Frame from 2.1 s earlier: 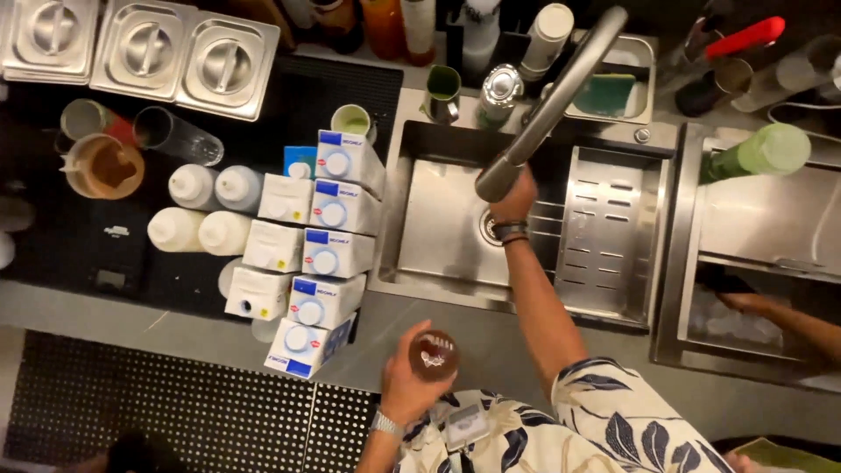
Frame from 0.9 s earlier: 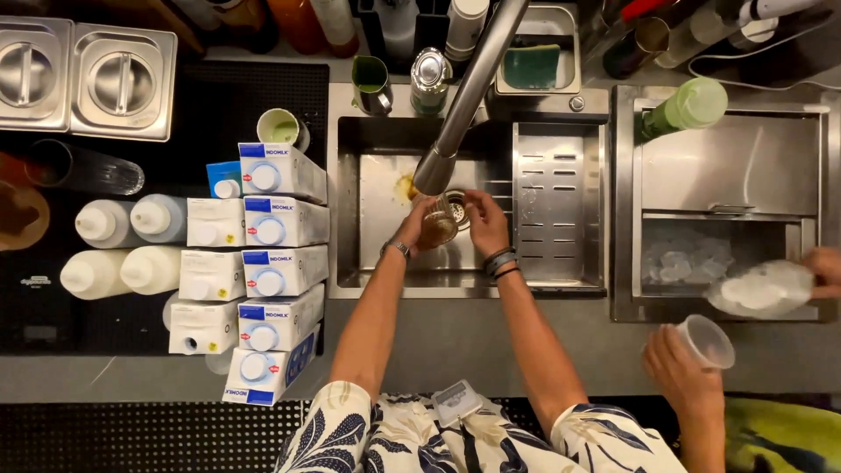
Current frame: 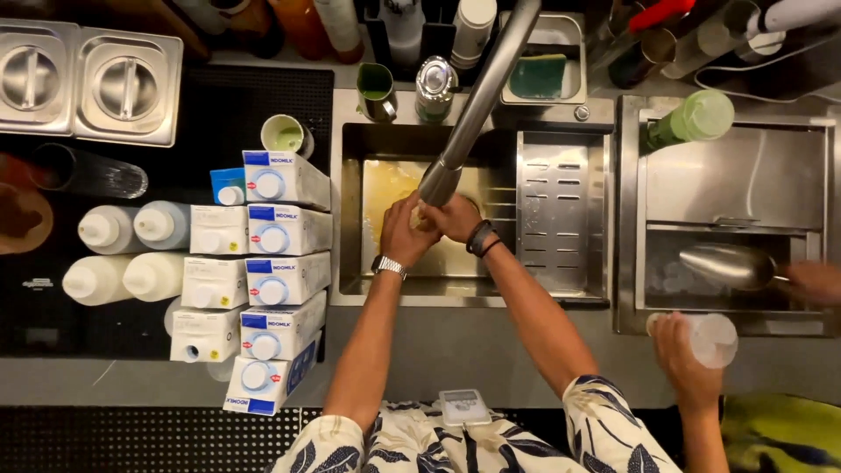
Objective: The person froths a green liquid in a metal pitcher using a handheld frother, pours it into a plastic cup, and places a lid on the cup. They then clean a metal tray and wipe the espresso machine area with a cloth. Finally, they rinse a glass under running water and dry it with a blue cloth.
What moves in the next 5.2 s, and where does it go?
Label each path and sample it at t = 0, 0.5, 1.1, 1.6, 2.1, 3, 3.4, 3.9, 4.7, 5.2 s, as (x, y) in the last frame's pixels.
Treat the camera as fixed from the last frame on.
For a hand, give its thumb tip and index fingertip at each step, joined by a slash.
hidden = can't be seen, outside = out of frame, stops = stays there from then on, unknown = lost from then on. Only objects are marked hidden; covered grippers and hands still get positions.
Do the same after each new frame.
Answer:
clear ribbed drinking glass: (424, 215) (410, 212) (408, 221) (409, 216) (411, 220) (406, 216) (408, 214) (403, 225) (403, 220) (410, 214)
left hand: (440, 233)/(420, 192) (398, 193)/(400, 188) (394, 192)/(408, 194) (394, 197)/(404, 189) (395, 200)/(404, 193) (389, 194)/(419, 209) (390, 193)/(395, 187) (390, 202)/(415, 216) (393, 197)/(418, 209) (415, 185)/(413, 187)
right hand: (422, 211)/(419, 210) (420, 201)/(422, 199) (399, 211)/(408, 216) (409, 191)/(419, 205) (420, 198)/(421, 200) (407, 208)/(411, 218) (430, 197)/(427, 212) (398, 202)/(407, 221) (406, 216)/(412, 221) (430, 226)/(421, 219)

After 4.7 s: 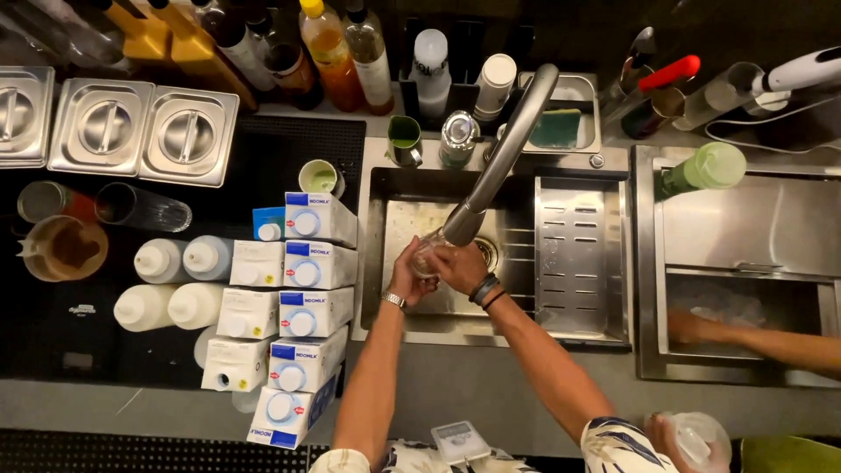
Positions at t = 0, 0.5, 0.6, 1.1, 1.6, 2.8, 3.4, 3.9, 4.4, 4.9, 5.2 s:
clear ribbed drinking glass: (424, 259) (431, 253) (436, 256) (424, 247) (419, 278) (366, 397) outside outside outside outside outside
left hand: (415, 237)/(438, 249) (436, 226)/(434, 228) (432, 230)/(429, 229) (434, 254)/(410, 234) (436, 276)/(411, 256) (314, 404)/(341, 374) outside outside outside outside outside
right hand: (428, 255)/(432, 260) (450, 265)/(441, 258) (441, 275)/(433, 259) (482, 193)/(472, 197) (469, 286)/(472, 282) (474, 350)/(469, 337) outside outside outside outside outside

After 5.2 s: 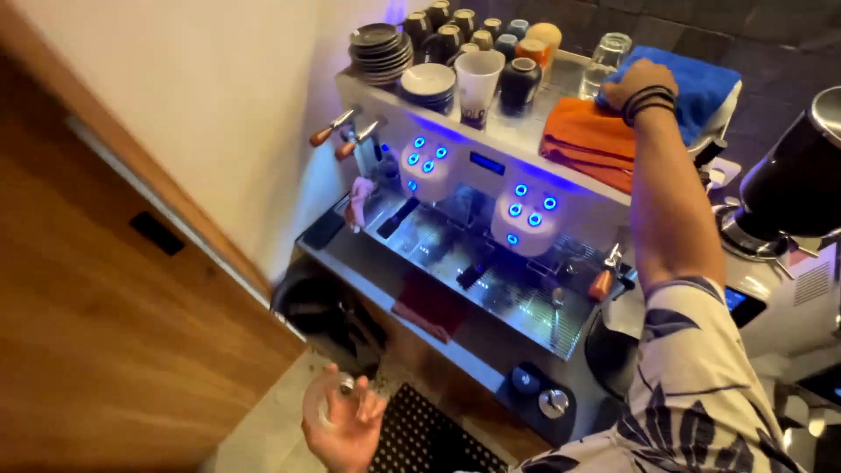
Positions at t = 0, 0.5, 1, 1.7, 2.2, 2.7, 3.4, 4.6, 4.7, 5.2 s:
clear ribbed drinking glass: (334, 399) (352, 325) (383, 340) hidden hidden outside outside outside outside (365, 396)
blue cloth: (683, 87) (675, 176) (661, 320) outside outside outside outside outside outside (382, 417)
left hand: (317, 399)/(332, 373) (336, 312)/(371, 290) (372, 307)/(421, 311) outside outside outside outside outside outside (359, 377)/(381, 373)

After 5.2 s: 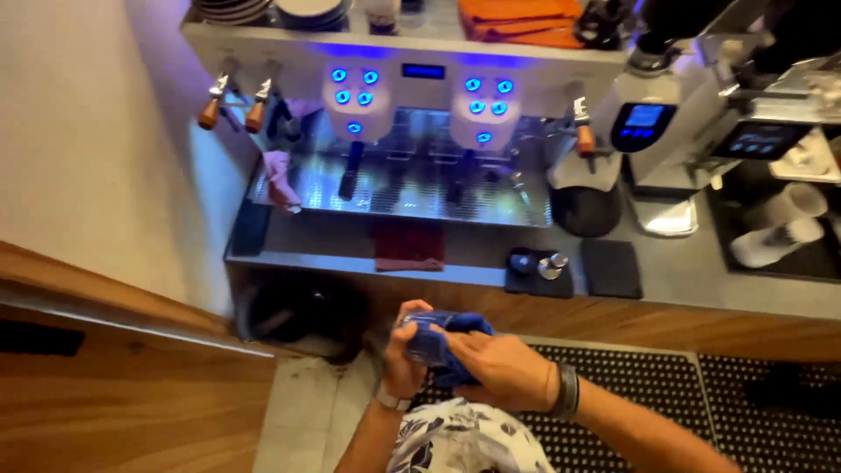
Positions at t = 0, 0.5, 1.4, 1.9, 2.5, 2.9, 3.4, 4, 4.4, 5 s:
clear ribbed drinking glass: (428, 338) (387, 305) (411, 267) (434, 285) (464, 310) (483, 316) (486, 270) (451, 269) (455, 265) (459, 269)
blue cloth: (453, 344) (401, 326) (638, 274) (436, 288) (473, 282) (435, 302) (473, 282) (465, 282) (446, 285) (452, 291)
left hand: (414, 325)/(427, 312) (384, 314)/(375, 275) (405, 272)/(402, 227) (432, 304)/(438, 243) (463, 296)/(455, 262) (441, 244)/(447, 228) (477, 300)/(436, 236) (439, 271)/(448, 236) (458, 282)/(429, 244) (457, 274)/(431, 248)
right hand: (455, 394)/(434, 335) (401, 349)/(394, 323) (704, 335)/(682, 302) (449, 307)/(454, 284) (468, 290)/(473, 262) (486, 302)/(474, 285) (501, 272)/(496, 259) (538, 286)/(522, 259) (457, 270)/(473, 229) (462, 274)/(484, 232)

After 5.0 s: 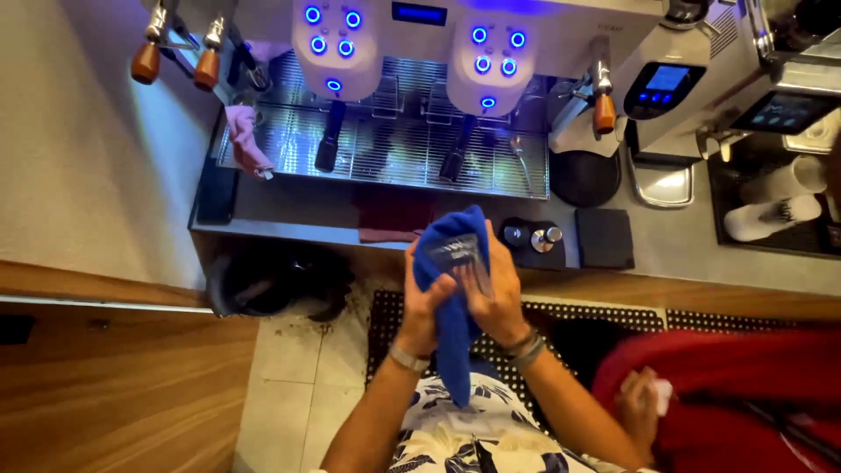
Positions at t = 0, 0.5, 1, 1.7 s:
clear ribbed drinking glass: (460, 263) (497, 238) (567, 273) (585, 302)
blue cloth: (452, 286) (489, 274) (545, 290) (580, 130)
left hand: (458, 272)/(428, 235) (498, 246)/(481, 222) (576, 253)/(559, 246) (577, 37)/(532, 14)
right hand: (462, 267)/(489, 223) (509, 256)/(510, 234) (580, 277)/(580, 249) (590, 295)/(577, 282)

